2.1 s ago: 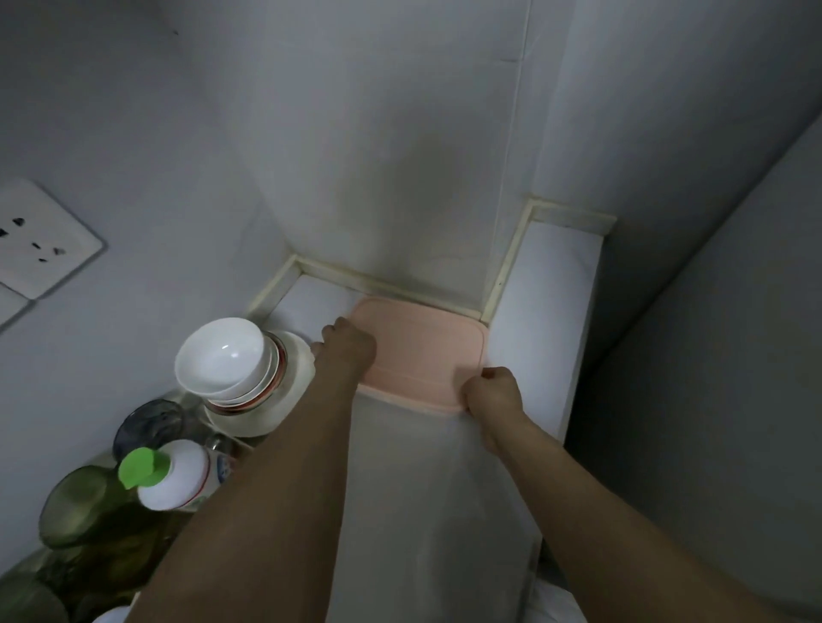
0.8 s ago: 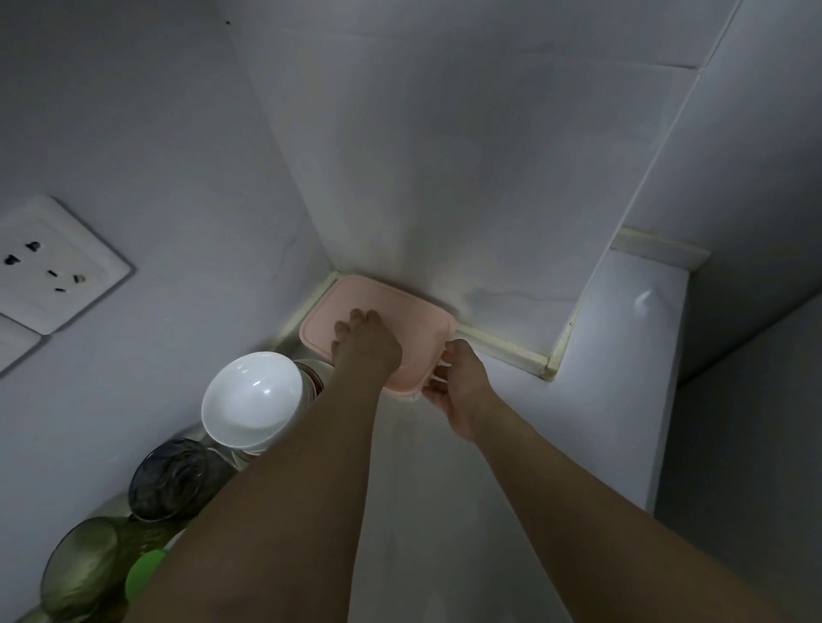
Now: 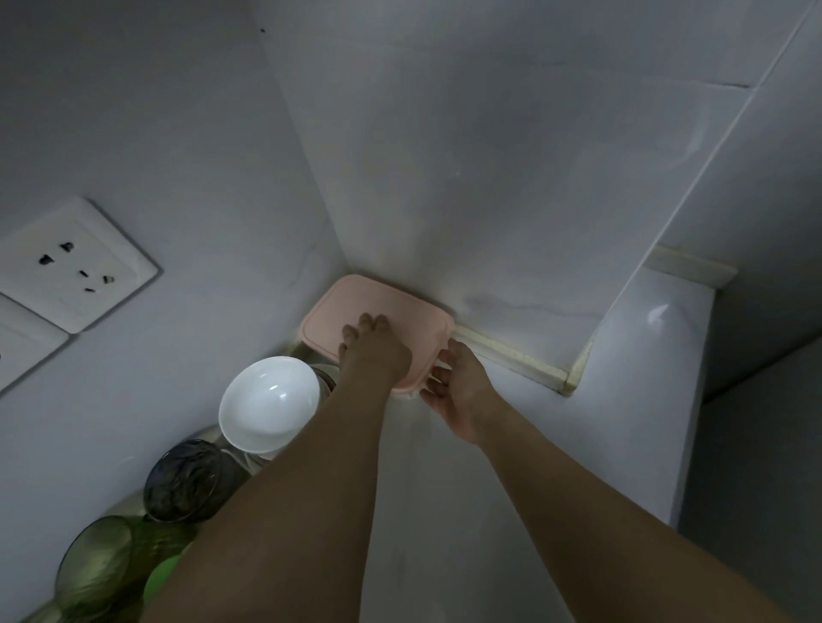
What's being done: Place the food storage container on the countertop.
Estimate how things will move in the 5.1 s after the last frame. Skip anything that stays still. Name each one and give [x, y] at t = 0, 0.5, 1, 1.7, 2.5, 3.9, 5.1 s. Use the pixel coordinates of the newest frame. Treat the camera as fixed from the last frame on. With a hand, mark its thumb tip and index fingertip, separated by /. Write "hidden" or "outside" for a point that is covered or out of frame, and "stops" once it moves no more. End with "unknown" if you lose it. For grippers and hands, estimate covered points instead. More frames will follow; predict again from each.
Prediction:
left hand: [388, 345]/[377, 315] [405, 381]/[391, 344] [450, 550]/[424, 492] outside unknown
right hand: [443, 344]/[421, 346] [500, 349]/[487, 361] [516, 513]/[514, 493] outside unknown

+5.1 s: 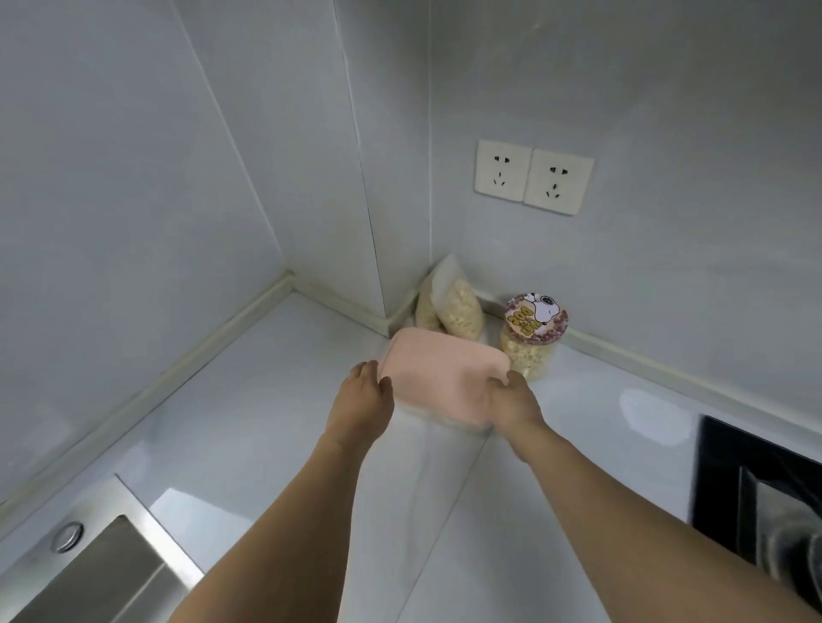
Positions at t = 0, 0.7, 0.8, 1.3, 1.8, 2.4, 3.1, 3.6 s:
food container with pink lid: [444, 375] [446, 375] [446, 375] [446, 384] [553, 435] outside hidden hidden
left hand: [382, 375]/[373, 363] [396, 347]/[391, 340] [395, 346]/[393, 341] [390, 360]/[394, 354] [498, 391]/[504, 384] outside unknown
right hand: [492, 379]/[503, 372] [488, 381]/[486, 381] [489, 381]/[487, 383] [500, 372]/[496, 375] [636, 459]/[630, 461] outside unknown

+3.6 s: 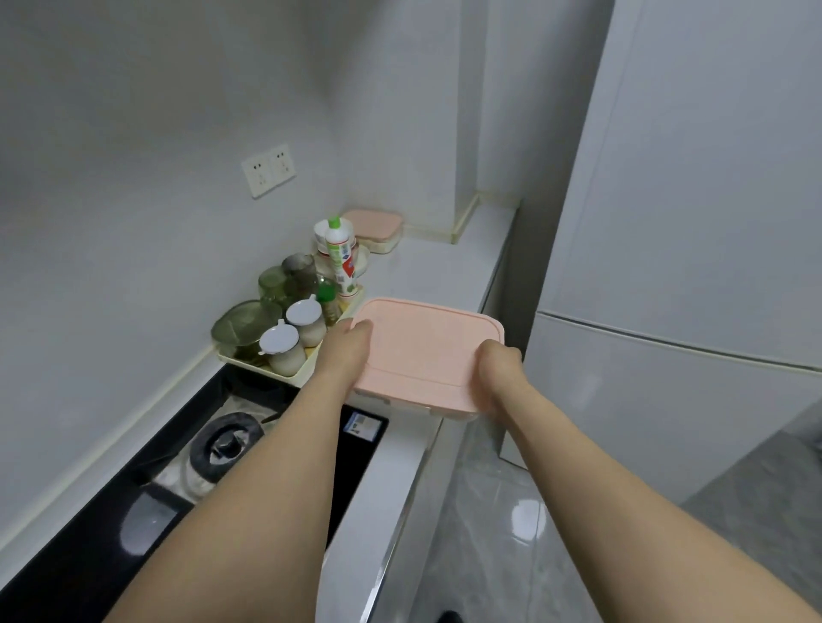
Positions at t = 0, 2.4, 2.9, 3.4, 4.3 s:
food container with pink lid: [426, 356] [393, 193] [373, 203] [368, 200] [392, 156]
left hand: [364, 322]/[370, 324] [374, 181]/[369, 183] [353, 199]/[345, 199] [348, 196]/[336, 193] [304, 158]/[286, 152]

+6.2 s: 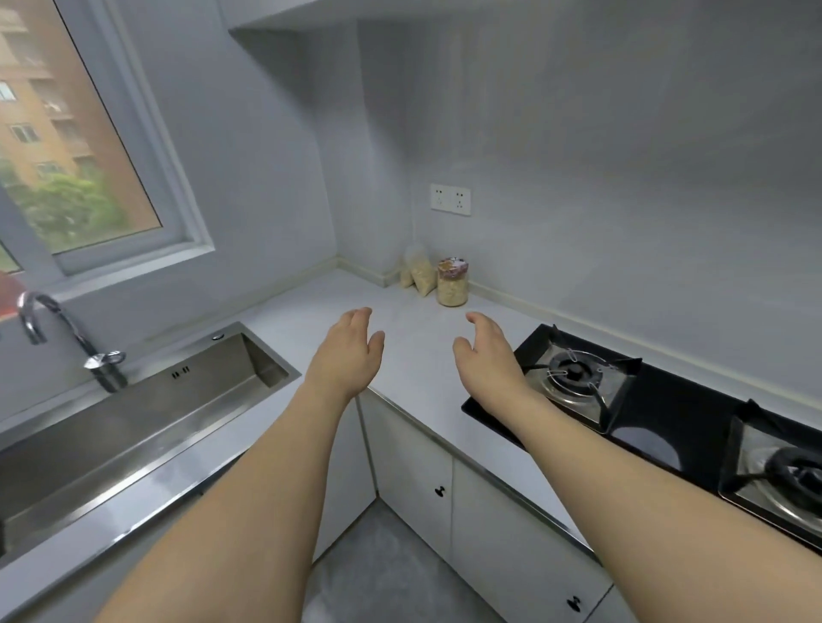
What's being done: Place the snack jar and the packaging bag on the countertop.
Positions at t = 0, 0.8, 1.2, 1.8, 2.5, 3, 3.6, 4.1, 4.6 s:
snack jar with cartoon lid: [452, 281] [452, 281] [452, 281] [452, 281] [453, 281] [454, 285] [489, 280] [610, 345] outside
left hand: [377, 330]/[366, 307] [408, 253]/[399, 239] [415, 251]/[407, 239] [426, 261]/[420, 250] [444, 274]/[444, 263] [443, 279]/[445, 268] [474, 271]/[483, 259] [585, 337]/[612, 314] outside
right hand: [464, 335]/[469, 308] [464, 250]/[465, 239] [461, 242]/[462, 236] [461, 252]/[470, 253] [464, 261]/[460, 266] [463, 262]/[453, 269] [505, 257]/[494, 264] [649, 320]/[623, 323] outside

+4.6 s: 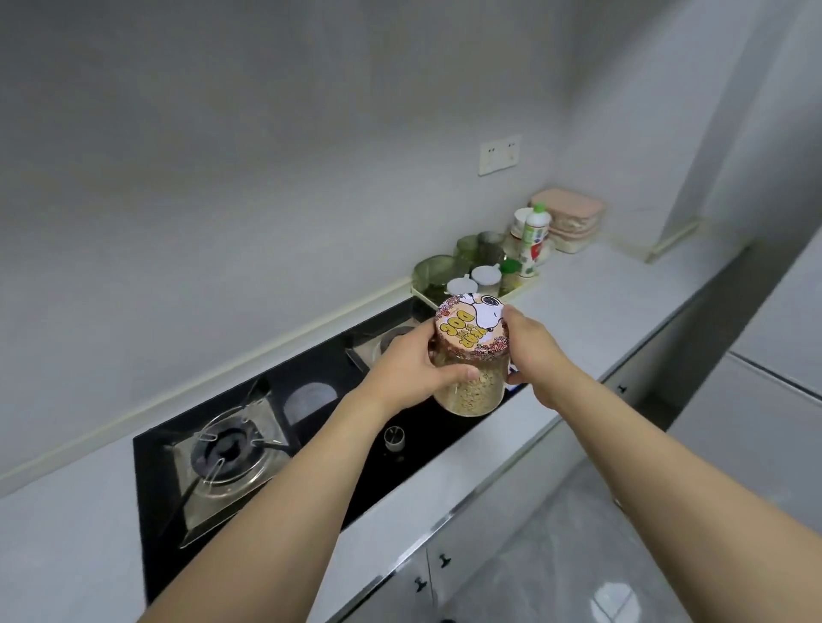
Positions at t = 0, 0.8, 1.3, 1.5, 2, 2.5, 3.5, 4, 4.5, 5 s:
snack jar with cartoon lid: [471, 352] [562, 253] [593, 244] [605, 241] [616, 233] stops
left hand: [482, 373]/[465, 323] [569, 252]/[559, 230] [600, 244]/[594, 224] [614, 239]/[605, 225] [625, 232]/[614, 221] [618, 238]/[613, 218] [612, 238]/[604, 225] [614, 237]/[604, 223] [611, 235]/[601, 220] [583, 244]/[570, 239]
right hand: [505, 306]/[478, 324] [591, 222]/[570, 239] [622, 217]/[601, 227] [632, 215]/[612, 224] [638, 212]/[621, 218] [633, 215]/[617, 216] [627, 210]/[616, 228] [628, 210]/[614, 226] [634, 209]/[630, 232] [627, 227]/[637, 229]

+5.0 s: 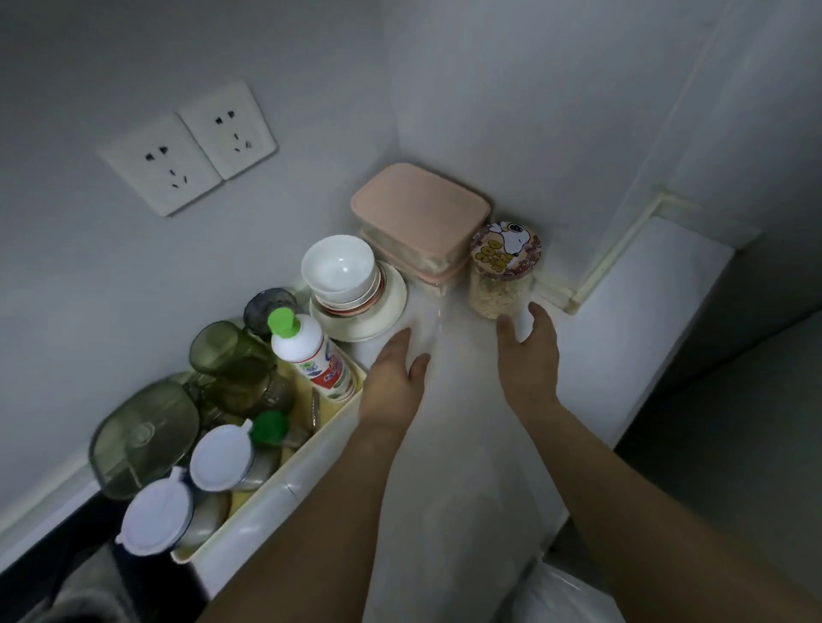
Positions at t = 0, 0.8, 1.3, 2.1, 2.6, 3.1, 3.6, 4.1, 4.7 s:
left hand: [422, 352]/[403, 327] outside unknown
right hand: [507, 313]/[535, 300] outside/[276, 563] outside unknown

